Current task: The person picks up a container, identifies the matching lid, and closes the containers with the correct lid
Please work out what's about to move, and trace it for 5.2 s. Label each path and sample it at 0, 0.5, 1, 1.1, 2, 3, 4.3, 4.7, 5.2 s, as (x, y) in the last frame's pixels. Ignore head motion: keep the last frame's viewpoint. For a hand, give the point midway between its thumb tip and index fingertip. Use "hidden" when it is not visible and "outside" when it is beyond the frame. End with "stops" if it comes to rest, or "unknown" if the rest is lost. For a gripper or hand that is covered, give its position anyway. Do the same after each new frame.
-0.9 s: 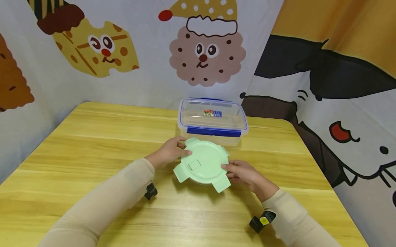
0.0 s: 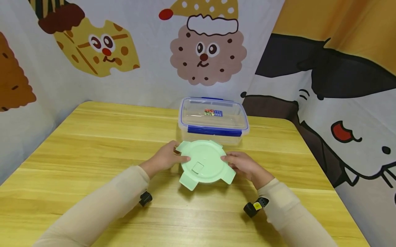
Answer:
left hand: (186, 153) (186, 157) (186, 158) (186, 158) (187, 162) (187, 159) stops
right hand: (223, 157) (222, 157) (221, 158) (221, 157) (220, 157) (221, 160) (217, 154) (219, 153) (224, 165)

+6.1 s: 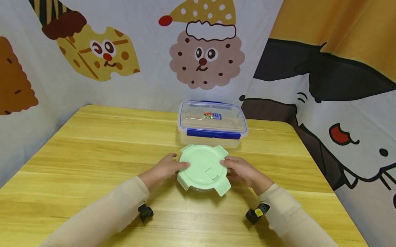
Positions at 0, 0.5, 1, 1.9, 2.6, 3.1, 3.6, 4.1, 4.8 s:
left hand: (182, 160) (181, 156) (183, 159) (183, 160) (184, 161) (184, 161) (185, 163) (189, 170) (189, 162)

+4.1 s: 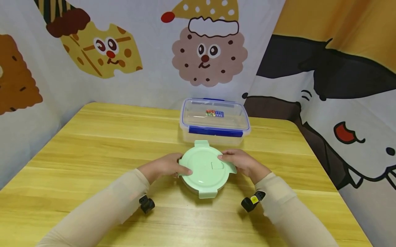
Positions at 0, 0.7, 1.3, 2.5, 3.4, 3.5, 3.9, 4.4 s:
left hand: (191, 167) (190, 159) (190, 160) (191, 160) (191, 163) (191, 164) (191, 163) (187, 159)
right hand: (219, 156) (221, 155) (227, 166) (223, 166) (222, 153) (222, 153) (225, 160) (225, 163)

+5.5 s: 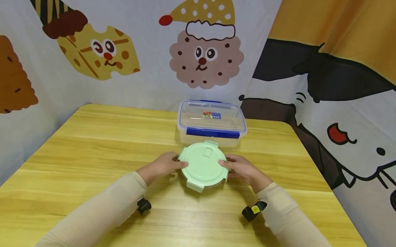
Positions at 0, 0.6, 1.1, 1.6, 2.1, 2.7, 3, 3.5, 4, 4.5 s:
left hand: (185, 162) (186, 163) (186, 167) (187, 162) (189, 172) (190, 154) (193, 152) (192, 156) (191, 163) (191, 168)
right hand: (220, 161) (220, 160) (220, 160) (220, 159) (219, 155) (228, 160) (229, 167) (227, 168) (227, 163) (225, 158)

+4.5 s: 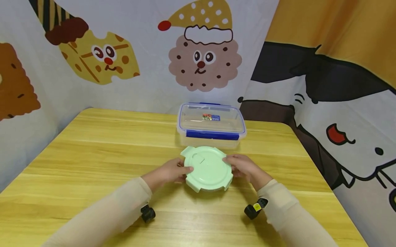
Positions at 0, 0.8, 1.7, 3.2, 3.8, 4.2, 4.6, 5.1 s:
left hand: (191, 170) (193, 170) (185, 156) (189, 161) stops
right hand: (224, 159) (222, 155) (230, 165) (228, 167) (228, 165) (227, 165) (226, 167) (224, 168)

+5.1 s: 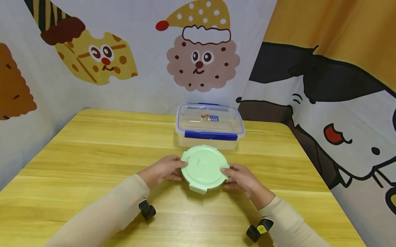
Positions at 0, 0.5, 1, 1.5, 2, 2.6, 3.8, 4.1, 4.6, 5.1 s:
round container with mint green lid: (205, 167) (196, 169) (181, 165) (170, 158) (155, 147) (145, 136) (137, 127) (136, 126) (138, 125) (141, 125)
left hand: (187, 164) (177, 165) (162, 163) (150, 155) (136, 144) (128, 134) (121, 125) (118, 124) (122, 123) (125, 123)
right hand: (222, 169) (215, 168) (201, 164) (190, 155) (175, 143) (165, 134) (154, 125) (153, 124) (154, 121) (155, 122)

